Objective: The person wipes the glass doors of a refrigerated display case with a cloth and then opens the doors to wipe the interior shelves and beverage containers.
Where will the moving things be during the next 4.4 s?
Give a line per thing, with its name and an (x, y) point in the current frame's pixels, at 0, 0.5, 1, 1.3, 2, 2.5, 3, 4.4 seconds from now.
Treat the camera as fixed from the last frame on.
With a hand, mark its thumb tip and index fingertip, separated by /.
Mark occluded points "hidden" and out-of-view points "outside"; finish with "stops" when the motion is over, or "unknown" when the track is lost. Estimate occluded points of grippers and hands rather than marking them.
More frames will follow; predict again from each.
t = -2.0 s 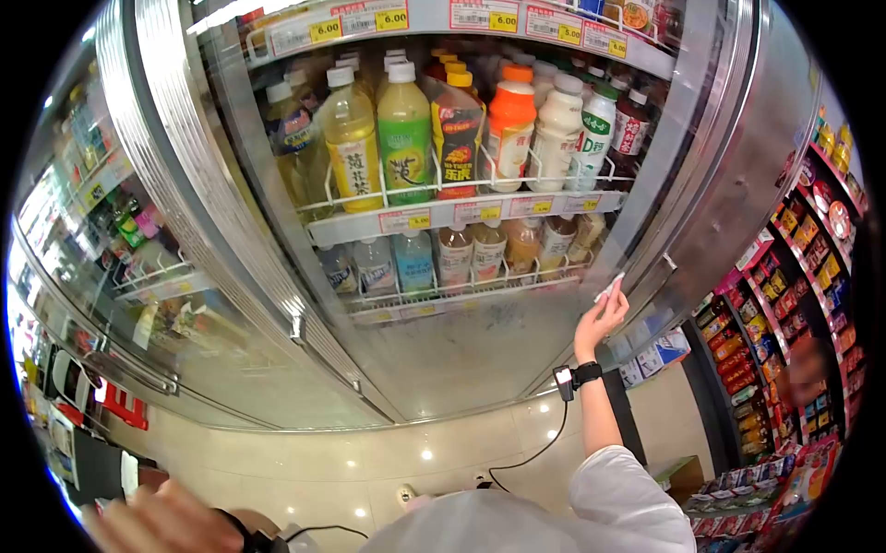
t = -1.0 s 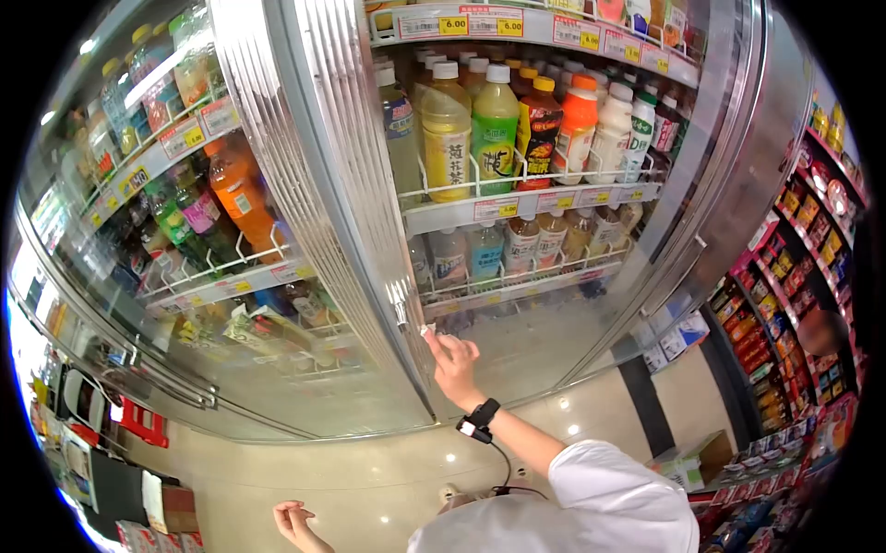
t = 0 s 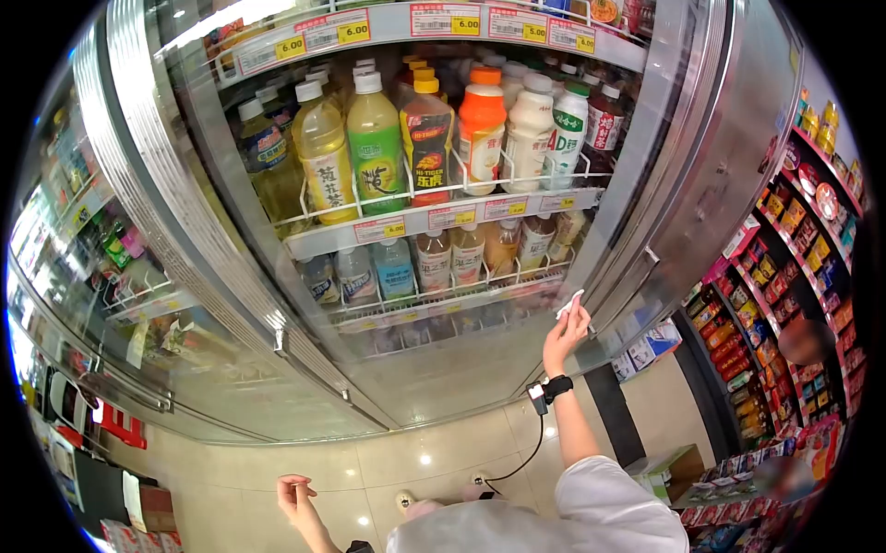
small white wiping cloth: (569, 304) (558, 322) (431, 336) (338, 364) (445, 346) (571, 319) (530, 339) (386, 384)
left hand: (298, 481)/(303, 481) (300, 496)/(303, 496) (250, 503)/(253, 504) (237, 504)/(239, 503) (292, 484)/(295, 484) (339, 472)/(342, 471) (295, 495)/(302, 494) (299, 490)/(308, 493)
right hand: (566, 315)/(577, 297) (552, 329)/(569, 312) (425, 352)/(432, 332) (353, 380)/(336, 365) (464, 361)/(447, 346) (568, 331)/(580, 314) (520, 349)/(538, 332) (391, 381)/(395, 377)

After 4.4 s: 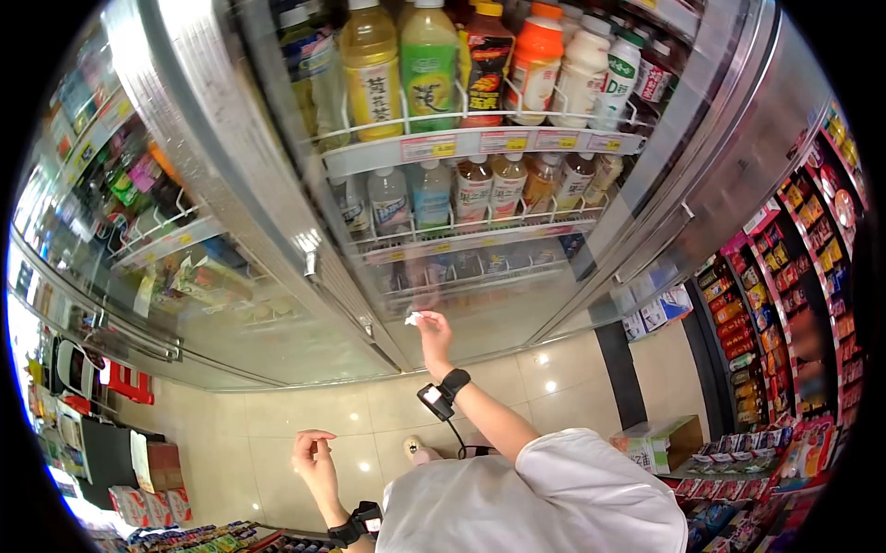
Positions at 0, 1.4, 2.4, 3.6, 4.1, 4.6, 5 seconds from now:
small white wiping cloth: (413, 319) (467, 312) (499, 314) (419, 329) (393, 336) (496, 327) (568, 305)
left hand: (321, 437)/(331, 439) (292, 452)/(298, 450) (337, 443)/(344, 442) (291, 462)/(298, 461) (290, 473)/(296, 473) (367, 446)/(374, 444) (398, 418)/(405, 415)
right hand: (418, 317)/(422, 313) (463, 318)/(468, 308) (506, 313)/(499, 317) (423, 328)/(421, 332) (393, 342)/(391, 342) (497, 328)/(495, 331) (568, 303)/(566, 308)

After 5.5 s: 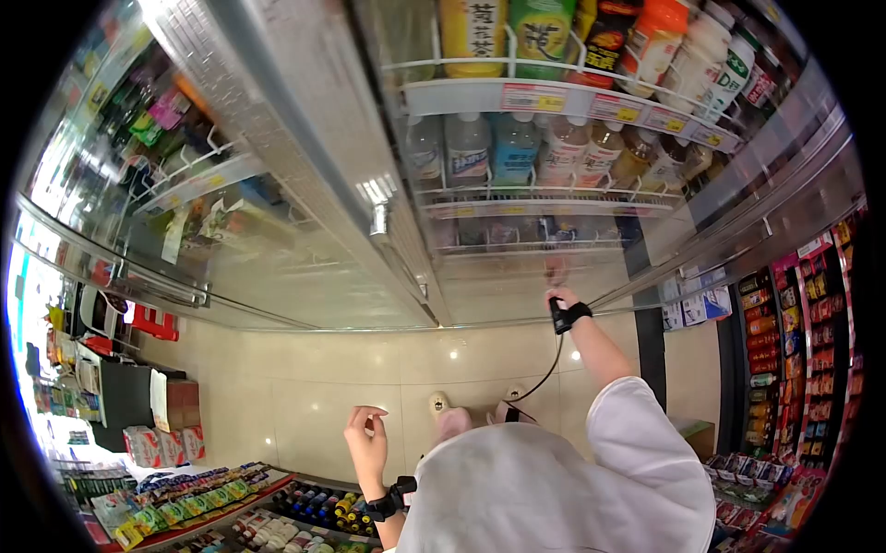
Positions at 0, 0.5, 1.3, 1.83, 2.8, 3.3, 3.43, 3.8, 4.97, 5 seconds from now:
small white wiping cloth: (555, 288) (447, 302) (642, 274) (557, 268) hidden hidden hidden hidden (594, 301) (594, 301)
left hand: (375, 417)/(382, 414) (328, 442)/(333, 439) (432, 385)/(439, 383) (400, 405)/(407, 404) unknown
right hand: (549, 291)/(546, 296) (445, 298)/(443, 297) (639, 274)/(638, 276) (566, 266)/(558, 263) unknown

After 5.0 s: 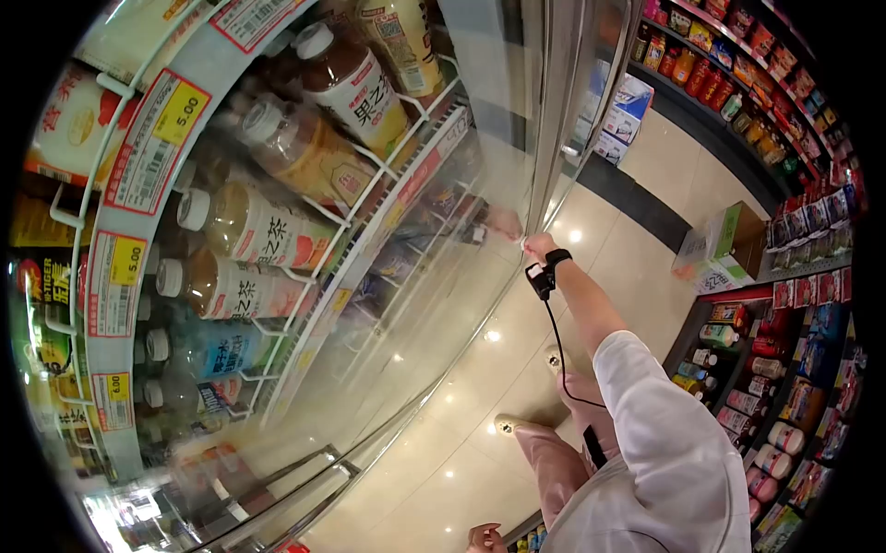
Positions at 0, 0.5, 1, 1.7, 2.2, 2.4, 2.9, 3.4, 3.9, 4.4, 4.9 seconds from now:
small white wiping cloth: (523, 242) (485, 306) (426, 390) (521, 253) (462, 346) (432, 385) (512, 269) (479, 327) (475, 330) (488, 303) (521, 220)
left hand: (489, 532)/(493, 526) (502, 543)/(503, 537) outside/(482, 547) (507, 514)/(508, 511) (497, 511)/(497, 508) (495, 509)/(494, 504) (493, 511)/(493, 506) (495, 494)/(495, 491) (501, 486)/(502, 483) (499, 499)/(504, 494) (474, 517)/(479, 510)
right hand: (518, 239)/(519, 245) (480, 304)/(483, 310) (422, 393)/(427, 395) (521, 250)/(517, 252) (457, 347)/(459, 352) (433, 387)/(433, 392) (507, 269)/(507, 273) (471, 328)/(474, 330) (468, 329)/(471, 332) (482, 308)/(485, 311) (514, 231)/(512, 236)

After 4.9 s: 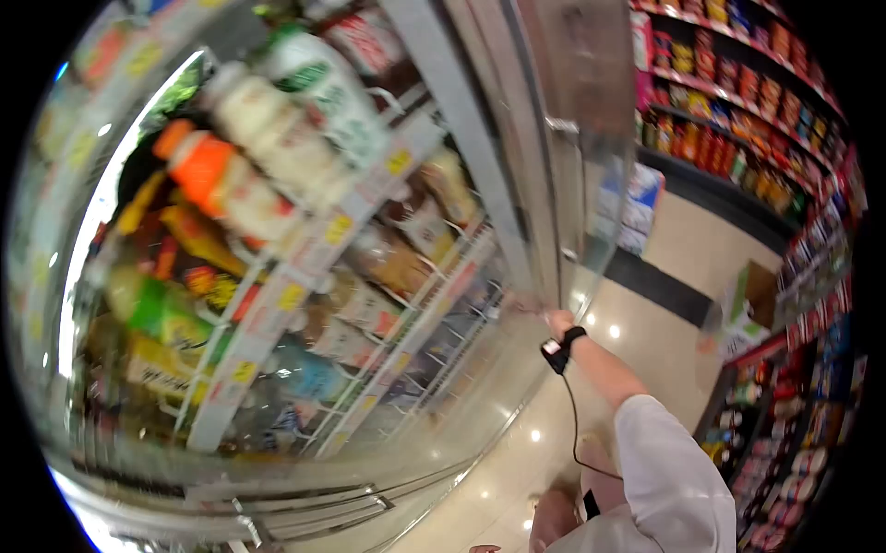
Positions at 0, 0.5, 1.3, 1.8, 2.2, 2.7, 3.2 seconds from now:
small white wiping cloth: (545, 314) (542, 236) (494, 122) (278, 464) (226, 26) (289, 514) outside
left hand: outside/(496, 549) (471, 546)/(476, 542) (473, 547)/(478, 542) outside outside outside outside
right hand: (539, 323)/(538, 327) (542, 270)/(541, 231) (496, 160)/(488, 109) (323, 456)/(277, 462) (262, 86)/(202, 16) (325, 507)/(287, 517) outside/(366, 551)

